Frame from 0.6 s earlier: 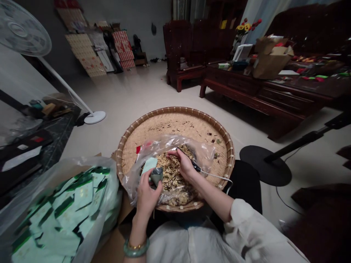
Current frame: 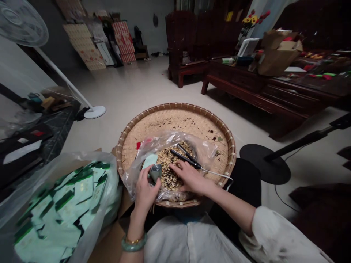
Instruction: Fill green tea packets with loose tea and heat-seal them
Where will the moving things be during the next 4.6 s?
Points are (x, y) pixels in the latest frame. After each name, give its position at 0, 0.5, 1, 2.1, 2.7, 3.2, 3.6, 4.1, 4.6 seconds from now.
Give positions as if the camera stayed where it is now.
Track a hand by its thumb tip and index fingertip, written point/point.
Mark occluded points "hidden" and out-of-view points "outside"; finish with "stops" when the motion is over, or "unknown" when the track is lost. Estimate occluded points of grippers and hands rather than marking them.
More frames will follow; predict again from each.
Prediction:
green tea packet: (155, 173) (155, 173) (157, 173) (165, 169) (160, 171) (159, 171) (161, 171) (159, 174) (162, 171)
left hand: (156, 177)/(153, 165) (157, 177)/(154, 165) (158, 177)/(155, 165) (165, 174)/(163, 160) (163, 173)/(159, 160) (161, 173)/(159, 161) (162, 173)/(160, 157) (162, 176)/(153, 158) (164, 175)/(154, 157)
right hand: (179, 192)/(169, 166) (170, 180)/(167, 165) (173, 170)/(174, 166) (180, 142)/(172, 144) (168, 147)/(156, 152) (170, 151)/(165, 150) (166, 166)/(163, 166) (168, 165)/(164, 154) (164, 173)/(162, 161)

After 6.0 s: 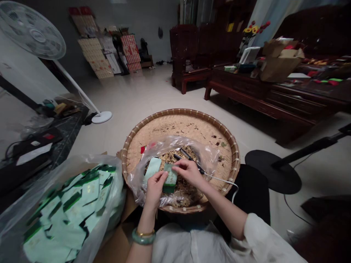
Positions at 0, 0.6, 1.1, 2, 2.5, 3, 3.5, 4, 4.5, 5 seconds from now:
green tea packet: (170, 178) (167, 175) (167, 176) (172, 183) (171, 183) (170, 183) (172, 182) (172, 183) (104, 167) (104, 167)
green tea packet: (153, 168) (153, 168) (153, 168) (153, 168) (153, 168) (153, 168) (153, 168) (153, 168) (154, 165) (162, 169)
black handheld heat sealer: (191, 160) (187, 157) (187, 156) (179, 168) (178, 168) (176, 168) (187, 160) (180, 156) (190, 161) (190, 161)
left hand: (169, 172)/(170, 173) (171, 172)/(171, 169) (173, 175)/(169, 170) (170, 173)/(173, 178) (168, 174)/(170, 180) (167, 173)/(170, 180) (168, 174)/(169, 183) (160, 175)/(161, 179) (157, 172)/(157, 165) (155, 172)/(156, 171)
right hand: (173, 167)/(172, 166) (184, 161)/(183, 152) (185, 157)/(185, 161) (179, 167)/(187, 175) (179, 169)/(185, 175) (177, 169)/(184, 175) (186, 156)/(188, 156) (176, 158)/(178, 169) (173, 178)/(172, 176) (170, 171)/(169, 170)

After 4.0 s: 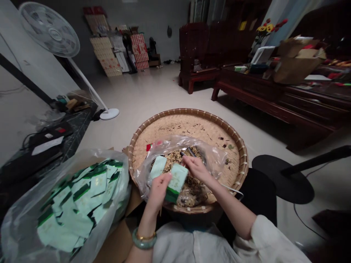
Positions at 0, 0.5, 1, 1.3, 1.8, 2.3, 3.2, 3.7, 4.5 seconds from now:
green tea packet: (176, 182) (112, 161) stops
green tea packet: (158, 167) (160, 162) (167, 167) (172, 168) (179, 161) (177, 179) (178, 169) (176, 173) (177, 179)
black handheld heat sealer: (190, 156) (202, 160) stops
left hand: (166, 173)/(167, 177) (162, 170)/(162, 163) (160, 169)/(161, 169) (170, 175)/(171, 177) (164, 171)/(160, 163) (180, 175)/(181, 176) (171, 170)/(170, 168) (168, 169)/(169, 166) (176, 186)/(179, 172)
right hand: (183, 157)/(184, 168) (178, 177)/(177, 175) (176, 170)/(175, 169) (177, 164)/(175, 161) (189, 155)/(188, 158) (184, 168)/(178, 161) (186, 166)/(184, 167) (184, 167)/(178, 175) (179, 177)/(181, 185)

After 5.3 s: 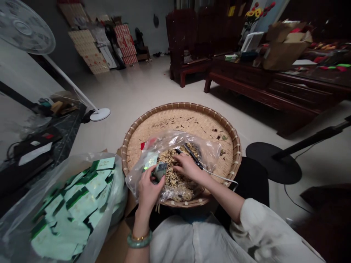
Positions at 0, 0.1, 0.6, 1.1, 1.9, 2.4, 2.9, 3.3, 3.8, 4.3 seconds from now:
green tea packet: (160, 172) (159, 172) (160, 171) (160, 172) (160, 170) (154, 163) (155, 163) stops
left hand: (162, 175)/(157, 166) (162, 175)/(157, 166) (162, 175)/(158, 165) (162, 174)/(157, 165) (163, 173)/(158, 164) (158, 165)/(152, 158) (159, 166)/(153, 158) (158, 167)/(152, 159) stops
right hand: (174, 168)/(171, 159) (171, 167)/(172, 156) (164, 168)/(165, 164) (168, 154)/(169, 157) (172, 155)/(169, 155) (176, 157)/(172, 150) unknown

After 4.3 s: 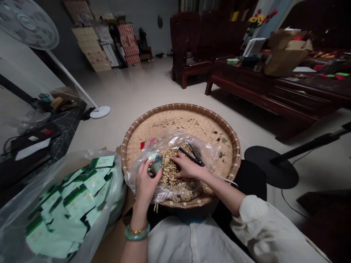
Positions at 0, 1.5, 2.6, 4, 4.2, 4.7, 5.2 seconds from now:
green tea packet: (156, 165) (171, 169) (164, 170) stops
left hand: (159, 169)/(154, 160) (172, 173)/(170, 161) (168, 171)/(164, 160) (166, 173)/(164, 161) (167, 174)/(166, 161) (167, 171)/(164, 160) (167, 174)/(161, 160)
right hand: (176, 179)/(169, 159) (188, 145)/(180, 148) (187, 148)/(177, 147) (172, 159)/(168, 152) (169, 164)/(163, 157) (175, 157)/(172, 156) (168, 174)/(165, 167)

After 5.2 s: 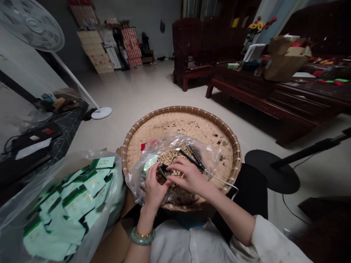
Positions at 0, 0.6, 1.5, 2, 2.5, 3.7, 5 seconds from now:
green tea packet: (163, 172) (171, 169) (172, 177) (170, 170) (165, 174) (166, 175) (170, 178)
left hand: (167, 176)/(161, 161) (169, 180)/(167, 168) (173, 172)/(173, 170) (173, 174)/(168, 160) (169, 178)/(164, 166) (169, 178)/(164, 168) (177, 180)/(174, 175)
right hand: (168, 176)/(166, 169) (175, 166)/(171, 161) (173, 171)/(180, 172) (172, 165)/(175, 170) (182, 168)/(180, 170) (173, 170)/(166, 169) (171, 165)/(168, 161)

